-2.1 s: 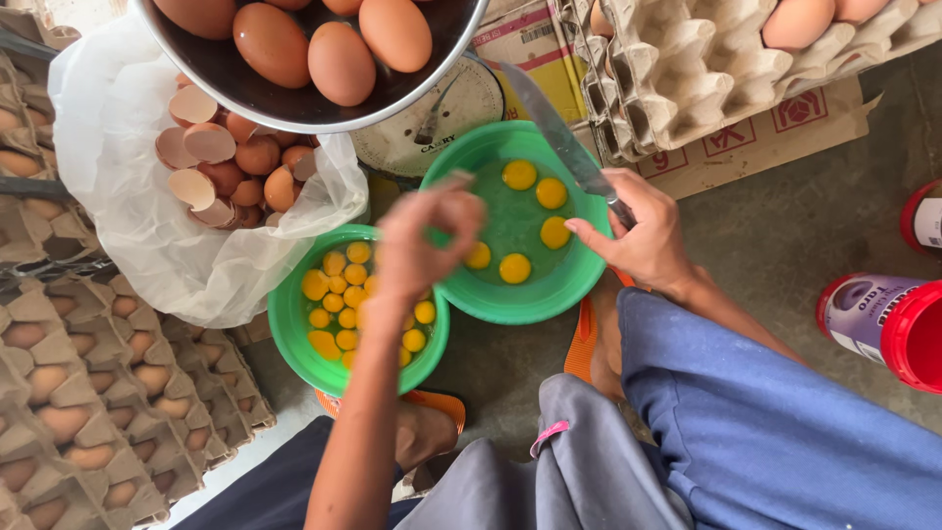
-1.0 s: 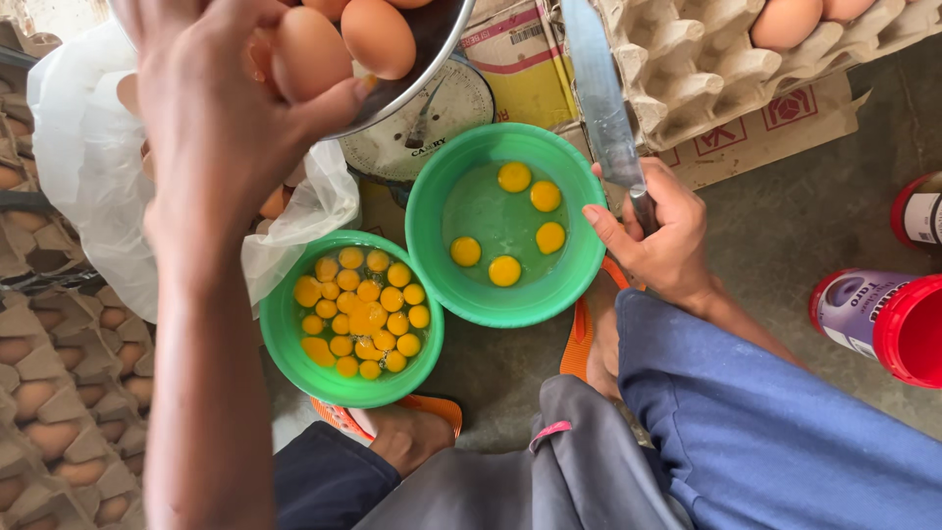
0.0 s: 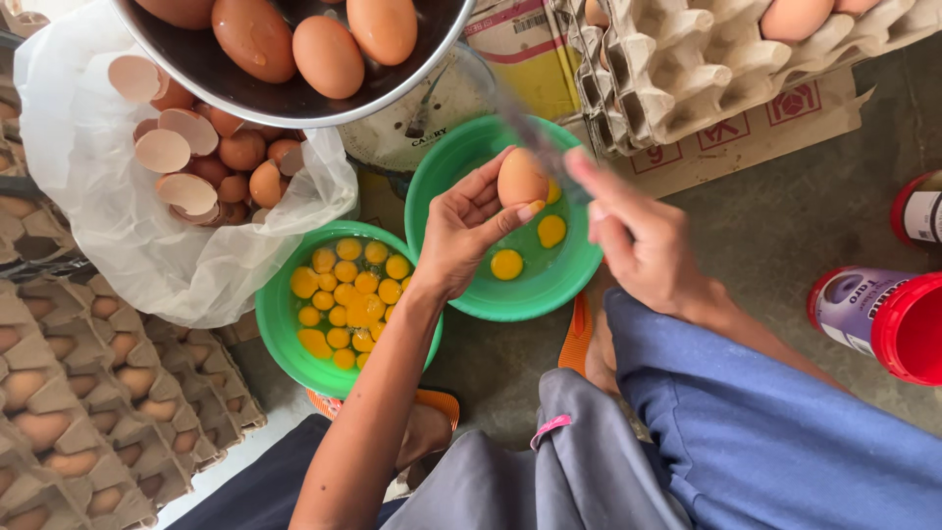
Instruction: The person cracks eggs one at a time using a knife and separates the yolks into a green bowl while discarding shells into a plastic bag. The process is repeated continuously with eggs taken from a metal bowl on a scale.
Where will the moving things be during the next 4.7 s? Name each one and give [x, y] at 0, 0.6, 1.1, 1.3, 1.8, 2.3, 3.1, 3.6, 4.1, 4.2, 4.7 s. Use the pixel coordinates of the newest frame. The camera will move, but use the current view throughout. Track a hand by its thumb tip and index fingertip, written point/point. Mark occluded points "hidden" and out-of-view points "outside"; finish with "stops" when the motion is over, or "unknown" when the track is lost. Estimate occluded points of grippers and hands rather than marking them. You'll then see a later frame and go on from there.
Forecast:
kitchen knife: [533, 135] [542, 160] [525, 159] [521, 159] [519, 160] [525, 136] [573, 112] [633, 106] [637, 106] [637, 105] [540, 164]
brown egg: [523, 180] [532, 194] [522, 228] [522, 229] [517, 231] [518, 217] [434, 223] hidden hidden hidden hidden
brown egg: [328, 57] [328, 57] [328, 57] [328, 57] [328, 57] [328, 57] [328, 57] [328, 57] [319, 58] [313, 53] [530, 210]
left hand: [528, 212]/[516, 152] [537, 225]/[528, 166] [537, 264]/[523, 190] [536, 262]/[520, 188] [521, 265]/[518, 191] [496, 244]/[522, 174] [468, 249]/[454, 184] [201, 101]/[149, 72] [338, 60]/outside [346, 72]/[289, 1] [536, 247]/[529, 176]
right hand: [605, 203]/[591, 149] [601, 216]/[586, 162] [540, 237]/[543, 211] [542, 239]/[539, 209] [545, 236]/[537, 208] [550, 208]/[535, 182] [557, 200]/[557, 167] [598, 195]/[605, 154] [599, 199]/[607, 155] [600, 199]/[606, 157] [608, 225]/[602, 178]

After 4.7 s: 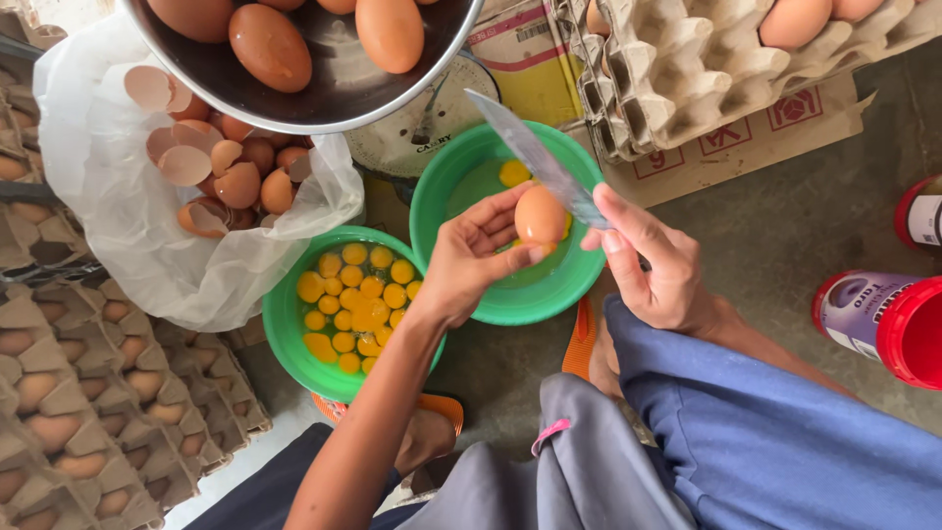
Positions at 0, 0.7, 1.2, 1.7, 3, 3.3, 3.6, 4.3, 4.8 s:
kitchen knife: [549, 172] [525, 178] [528, 161] [524, 163] [585, 138] [591, 135] [591, 129] [540, 151] [545, 140]
brown egg: [540, 216] [532, 199] [526, 219] [527, 223] [298, 162] hidden hidden hidden hidden
brown egg: [271, 47] [271, 47] [271, 47] [271, 47] [271, 47] [271, 47] [280, 39] [507, 188] [517, 179]
left hand: [544, 253]/[537, 184] [533, 230]/[522, 173] [521, 222]/[528, 196] [530, 224]/[526, 196] [330, 183]/[287, 135] [172, 107]/[78, 19] [327, 62]/[231, 19] [506, 208]/[504, 160] [515, 202]/[510, 158]
right hand: [615, 233]/[610, 186] [595, 231]/[572, 187] [543, 236]/[554, 206] [545, 234]/[552, 213] [582, 208]/[602, 161] [584, 207]/[604, 159] [582, 207]/[601, 160] [605, 220]/[603, 170] [609, 208]/[597, 164]

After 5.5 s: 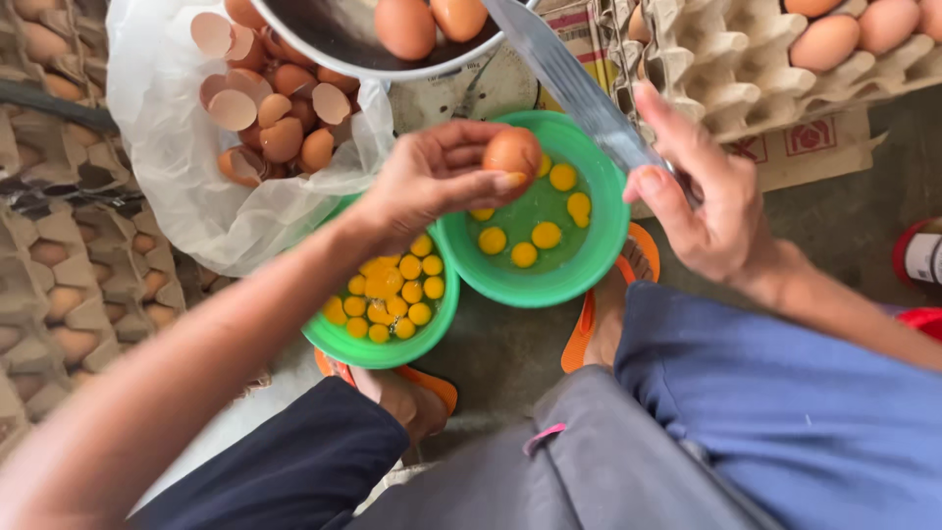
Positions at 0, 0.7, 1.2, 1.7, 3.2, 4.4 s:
kitchen knife: [596, 113] [604, 188] [591, 161] [496, 210] [507, 177] [558, 186]
brown egg: [511, 158] [436, 263] [379, 293] [479, 247] [504, 235] [532, 277]
left hand: [498, 184]/[505, 138] [429, 292]/[431, 236] [372, 314]/[372, 268] [472, 264]/[473, 226] [509, 231]/[503, 204] [536, 319]/[555, 254]
right hand: [647, 176]/[650, 98] [636, 246]/[630, 208] [624, 219]/[625, 191] [531, 261]/[524, 227] [520, 249]/[520, 221] [551, 263]/[548, 231]

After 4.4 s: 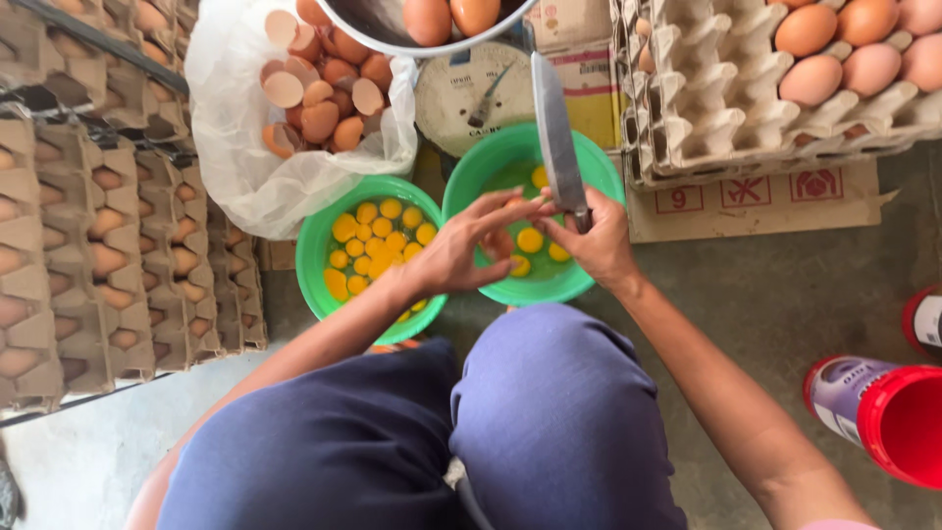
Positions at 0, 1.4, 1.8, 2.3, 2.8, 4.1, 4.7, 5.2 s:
kitchen knife: [559, 149] [575, 116] [517, 122] [499, 121] [529, 129] [554, 132] [541, 128] [511, 127]
brown egg: [427, 18] outside [477, 155] [512, 175] [516, 185] [524, 187] [453, 155] [270, 53]
brown egg: [474, 10] [474, 10] [474, 10] [474, 10] [474, 10] [474, 10] [474, 10] outside
left hand: [509, 262]/[537, 199] outside [462, 163]/[474, 113] [502, 187]/[511, 139] [507, 173]/[524, 161] [504, 205]/[534, 148] [437, 162]/[431, 120] outside
right hand: [538, 221]/[543, 191] [543, 180]/[552, 159] [528, 183]/[540, 136] [529, 187]/[526, 138] [511, 194]/[526, 175] [539, 188]/[552, 162] [536, 182]/[529, 169] [522, 169]/[529, 132]

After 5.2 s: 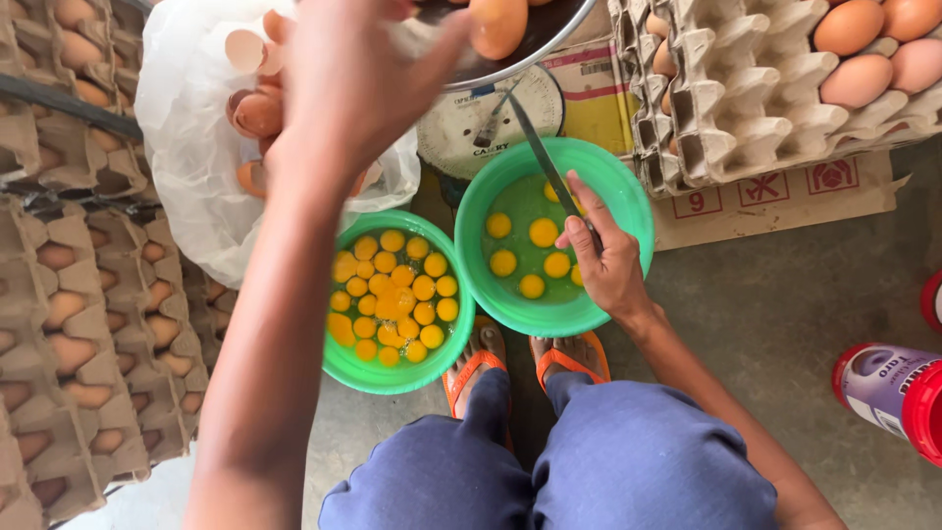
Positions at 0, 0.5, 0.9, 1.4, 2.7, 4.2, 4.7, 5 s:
kitchen knife: [553, 174] [564, 175] [541, 182] [563, 169] [589, 169] [604, 159] [612, 164] [609, 171]
brown egg: [497, 24] [501, 154] [503, 219] [541, 221] [556, 218] hidden hidden hidden
right hand: [572, 220]/[572, 177] [591, 228]/[590, 187] [582, 252]/[579, 206] [583, 243]/[587, 190] [583, 237]/[590, 197] [590, 230]/[589, 203] [597, 234]/[597, 205] [597, 238]/[596, 210]

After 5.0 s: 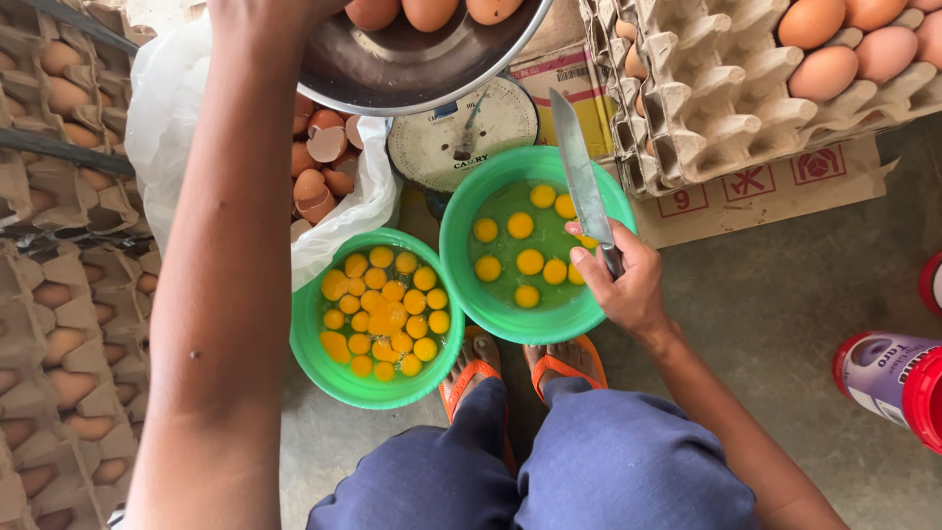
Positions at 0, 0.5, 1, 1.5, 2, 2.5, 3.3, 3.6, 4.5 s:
kitchen knife: [584, 184] [564, 176] [558, 180] [559, 180] [579, 170] [589, 175] [647, 141] [651, 144] [584, 174]
brown egg: hidden [510, 233] [525, 233] [533, 251] [539, 252] [540, 265] hidden hidden hidden
brown egg: hidden hidden hidden hidden hidden hidden [391, 14] [429, 66] [540, 222]
right hand: [578, 251]/[575, 222] [598, 258]/[603, 210] [585, 257]/[589, 202] [555, 261]/[558, 229] [571, 253]/[567, 224] [562, 260]/[571, 228] [596, 234]/[610, 197] [602, 230]/[613, 196] [599, 246]/[609, 188]

